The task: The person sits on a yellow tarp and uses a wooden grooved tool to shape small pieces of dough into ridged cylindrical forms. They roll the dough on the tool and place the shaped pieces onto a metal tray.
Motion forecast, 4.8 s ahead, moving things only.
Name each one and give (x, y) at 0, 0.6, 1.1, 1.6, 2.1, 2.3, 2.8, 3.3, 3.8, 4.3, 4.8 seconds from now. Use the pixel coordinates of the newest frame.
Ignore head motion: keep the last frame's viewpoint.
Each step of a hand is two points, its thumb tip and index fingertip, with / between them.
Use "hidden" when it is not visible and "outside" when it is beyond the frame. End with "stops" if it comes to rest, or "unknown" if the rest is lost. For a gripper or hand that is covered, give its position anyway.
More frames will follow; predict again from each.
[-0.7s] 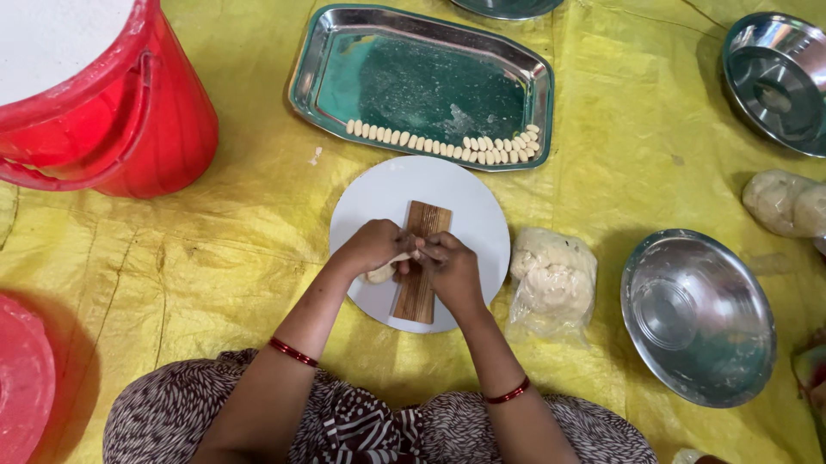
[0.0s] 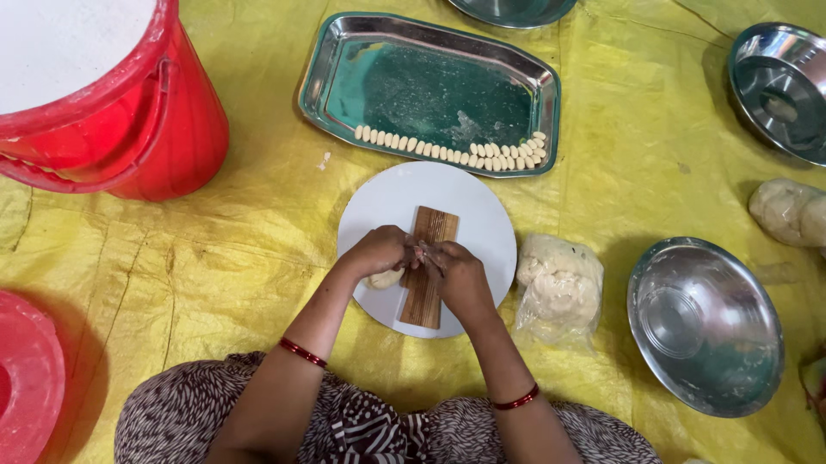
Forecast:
large lump of dough: (386, 276) (389, 268) (393, 261) (448, 252) (478, 254) (492, 277) (473, 292) (470, 292) (468, 275) (419, 251) (396, 257)
left hand: (413, 256)/(410, 266) (410, 221)/(411, 237) (404, 198)/(408, 220) (455, 247)/(452, 215) (472, 311)/(462, 278) (447, 329)/(453, 306) (491, 331)/(477, 314) (469, 333)/(450, 308) (452, 295)/(452, 271) (406, 232)/(403, 213) (421, 244)/(439, 200)
right hand: (424, 261)/(424, 247) (491, 238)/(482, 238) (491, 242)/(483, 222) (443, 251)/(438, 251) (513, 228)/(487, 224) (576, 238)/(529, 243) (501, 234)/(477, 240) (573, 222)/(539, 263) (580, 222)/(548, 265) (437, 254)/(442, 237) (463, 264)/(458, 207)

